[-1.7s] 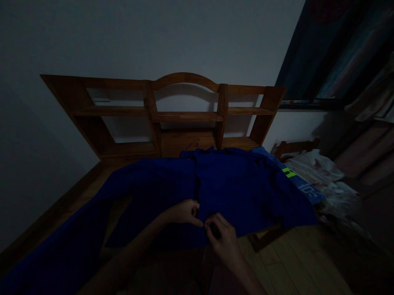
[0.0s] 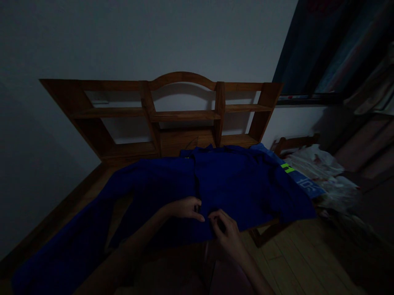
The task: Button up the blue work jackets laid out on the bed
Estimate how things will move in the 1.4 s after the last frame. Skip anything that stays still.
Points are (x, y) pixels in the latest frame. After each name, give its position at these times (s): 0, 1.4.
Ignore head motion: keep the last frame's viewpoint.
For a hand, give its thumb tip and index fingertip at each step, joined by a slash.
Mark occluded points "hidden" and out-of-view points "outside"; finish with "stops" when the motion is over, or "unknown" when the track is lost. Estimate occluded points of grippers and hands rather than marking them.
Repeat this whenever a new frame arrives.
right hand: (216, 219)/(209, 219) (211, 226)/(209, 224)

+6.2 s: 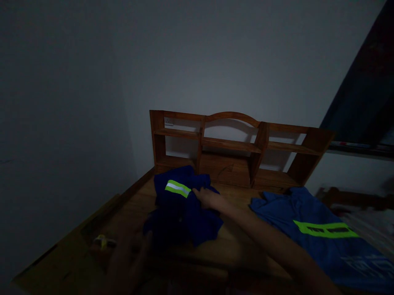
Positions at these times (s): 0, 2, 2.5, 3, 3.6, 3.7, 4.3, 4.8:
dark blue work jacket: (183, 207) (159, 187) stops
light blue work jacket: (323, 235) (277, 190) (246, 197) (236, 228) (234, 236) (235, 238) (240, 223) (251, 224)
left hand: (151, 233)/(152, 216) (240, 204)/(238, 201) (175, 202)/(185, 184) (203, 241)/(205, 222) (213, 209)/(209, 203) (229, 204)/(224, 200) (265, 207)/(265, 205) (267, 205)/(265, 203)

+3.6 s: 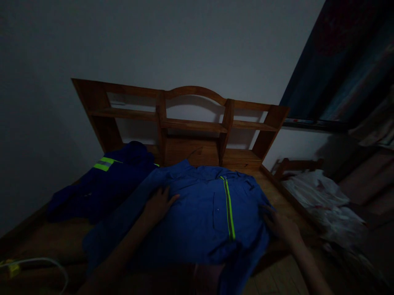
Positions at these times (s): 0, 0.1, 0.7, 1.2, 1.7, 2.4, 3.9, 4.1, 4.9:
light blue work jacket: (194, 220) (194, 221) (201, 205) (209, 206) (207, 209) (204, 212) (199, 214) (199, 213) (205, 215)
left hand: (175, 196)/(173, 191) (192, 189)/(188, 185) (228, 185)/(228, 183) (229, 183)/(228, 181) (230, 189)/(229, 185) (230, 187)/(229, 185) (225, 186)/(226, 182) (225, 184)/(227, 182) (215, 185)/(215, 181)
right hand: (265, 213)/(264, 206) (261, 201)/(261, 199) (233, 176)/(233, 179) (236, 184)/(234, 182) (235, 187)/(232, 185) (233, 186)/(230, 184) (230, 186)/(228, 182) (229, 184)/(226, 180) (240, 181)/(237, 174)

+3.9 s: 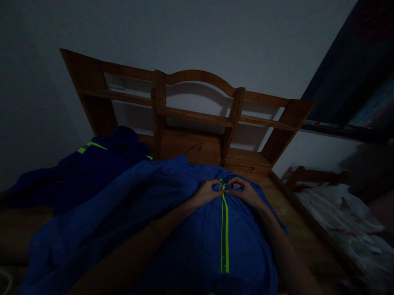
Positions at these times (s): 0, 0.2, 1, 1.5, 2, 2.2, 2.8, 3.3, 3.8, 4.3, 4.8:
light blue work jacket: (183, 223) (183, 223) (192, 227) (196, 224) stops
left hand: (224, 190)/(225, 186) (224, 188)/(226, 186) (211, 188)/(212, 184) (213, 185)/(211, 183) (214, 186)/(214, 187) (214, 186)/(216, 186) (216, 189)/(217, 188) (218, 194)/(218, 191) (214, 190)/(214, 186) (217, 189)/(219, 187) (214, 184)/(216, 183)
right hand: (229, 191)/(228, 186) (229, 190)/(226, 184) (243, 187)/(240, 178) (219, 187)/(219, 185) (220, 185)/(218, 184) (221, 185)/(219, 184) (222, 188)/(220, 186) (222, 193)/(220, 189) stops

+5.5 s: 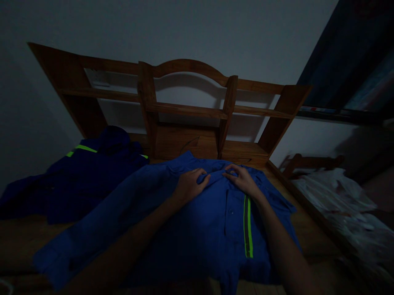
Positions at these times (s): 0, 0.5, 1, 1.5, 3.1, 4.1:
left hand: (209, 177)/(209, 176) (199, 185)/(193, 180) (197, 181)/(193, 177) (200, 181)/(201, 181) unknown
right hand: (224, 174)/(223, 171) (224, 177)/(224, 174) (202, 180)/(202, 177) (205, 182)/(204, 178) (207, 179)/(204, 181) (230, 174)/(229, 172)

